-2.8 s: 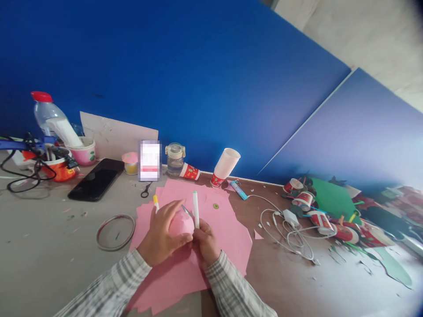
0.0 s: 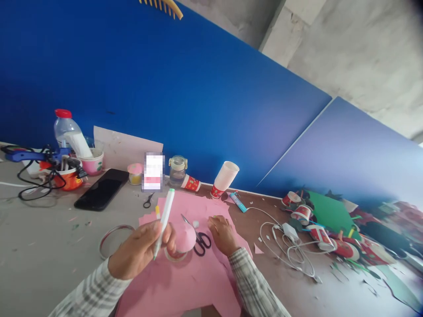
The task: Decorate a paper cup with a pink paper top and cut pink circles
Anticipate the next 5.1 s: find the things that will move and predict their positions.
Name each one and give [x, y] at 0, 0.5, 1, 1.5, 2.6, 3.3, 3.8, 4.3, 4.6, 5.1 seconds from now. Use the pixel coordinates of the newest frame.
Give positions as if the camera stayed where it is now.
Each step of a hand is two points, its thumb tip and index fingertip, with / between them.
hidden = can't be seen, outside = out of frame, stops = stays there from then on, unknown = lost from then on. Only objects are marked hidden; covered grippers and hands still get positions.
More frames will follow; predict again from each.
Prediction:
red paper cup with pink top: [182, 240] [182, 240] [181, 242] [183, 238] [188, 253] [189, 254] [190, 266] [189, 264] [189, 264] [196, 257]
white marker with green end: [164, 223] [224, 263] [218, 243] [217, 251] [215, 273] [224, 265] [213, 261] [208, 261] [211, 262] [220, 252]
pale yellow marker cap: [217, 231] [214, 223] stops
left hand: [159, 223]/[164, 242] [176, 276]/[189, 266] [187, 264]/[173, 219] [185, 255]/[180, 226] [187, 264]/[189, 235] [191, 267]/[194, 236] [185, 263]/[195, 246] [187, 259]/[195, 245] [187, 259]/[195, 245] unknown
right hand: [209, 221]/[209, 218] [233, 252]/[220, 256] [212, 241]/[206, 231] unknown

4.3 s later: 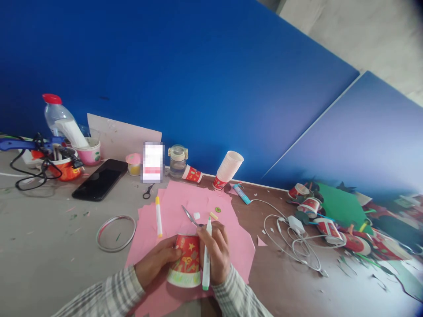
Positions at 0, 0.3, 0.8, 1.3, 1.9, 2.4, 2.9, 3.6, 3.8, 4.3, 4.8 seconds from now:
red paper cup with pink top: [186, 260] [185, 259] [191, 254] [187, 250] [185, 241] stops
white marker with green end: [207, 255] [210, 256] [220, 247] [204, 254] [228, 253] [227, 251] [225, 246] [223, 251] [222, 252] [221, 251] [225, 253]
right hand: [199, 240]/[198, 228] [204, 240]/[200, 231] [210, 243]/[202, 218] [191, 255]/[192, 225] [220, 244]/[212, 239] [217, 240]/[211, 240] [214, 239]/[209, 235] [210, 242]/[205, 245] [209, 243]/[205, 246] [208, 244]/[204, 246] [213, 245]/[207, 251]

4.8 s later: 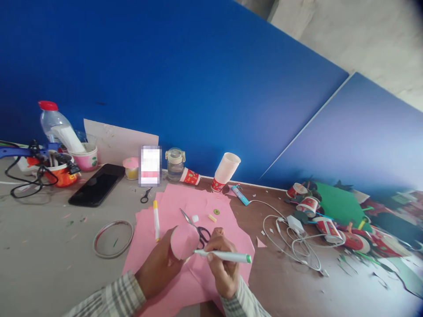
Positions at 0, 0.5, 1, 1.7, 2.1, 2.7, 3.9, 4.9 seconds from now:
white marker with green end: [223, 255] [221, 254] [219, 252] [221, 252] [224, 254] [218, 256] [225, 254] [217, 267]
right hand: [211, 248]/[205, 254] [209, 245]/[203, 249] [207, 244]/[202, 245] [209, 245]/[204, 247] [211, 247]/[206, 249] [205, 248]/[200, 249] [211, 248]/[206, 251] [202, 258]/[198, 255]

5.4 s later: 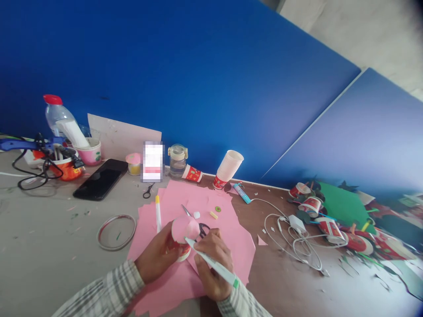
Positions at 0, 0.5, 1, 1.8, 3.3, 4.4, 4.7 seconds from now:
white marker with green end: [212, 262] [212, 261] [211, 263] [212, 261] [217, 258] [212, 236] [208, 238]
left hand: [188, 247]/[189, 226] [187, 247]/[188, 225] [187, 246]/[188, 227] [186, 246]/[188, 227] [187, 246]/[187, 224] [184, 248]/[185, 221] [181, 245]/[184, 219]
right hand: [197, 254]/[194, 250] [198, 252]/[194, 250] [197, 254]/[194, 250] [197, 254]/[193, 251] [202, 248]/[199, 245] [198, 236]/[204, 215] [194, 243]/[201, 217]

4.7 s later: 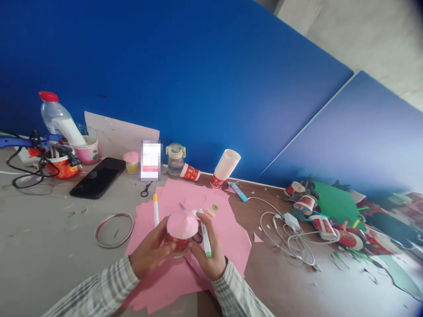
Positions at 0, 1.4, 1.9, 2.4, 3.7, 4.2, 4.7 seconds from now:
white marker with green end: [205, 235] [209, 235] [218, 237] [218, 235] [222, 236] [210, 235] [219, 238]
left hand: [178, 242]/[181, 217] [186, 241]/[181, 217] [187, 246]/[184, 222] [186, 248]/[185, 222] [184, 252]/[183, 224] [187, 249]/[187, 220] [186, 249]/[185, 222]
right hand: [191, 240]/[198, 215] [198, 236]/[205, 215] [206, 232]/[213, 216] [207, 231]/[211, 215] [211, 233]/[212, 217] [196, 236]/[201, 217] [210, 235]/[212, 216]

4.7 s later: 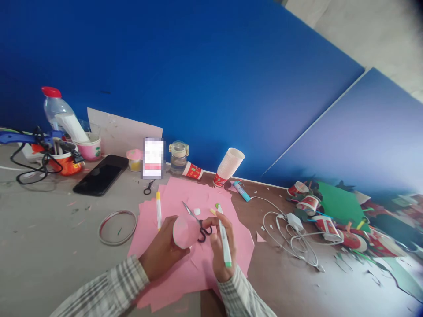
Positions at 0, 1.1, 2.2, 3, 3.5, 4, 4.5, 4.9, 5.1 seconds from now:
white marker with green end: [224, 238] [216, 253] [218, 254] [217, 252] [216, 252] [213, 254] [212, 256] [221, 251] [218, 251]
right hand: [215, 234]/[217, 215] [207, 244]/[197, 240] [210, 247]/[199, 244] [210, 246]/[199, 241] [206, 243]/[197, 241] [202, 245]/[194, 242] [202, 246]/[194, 244] [212, 240]/[202, 239] [209, 240]/[200, 239]

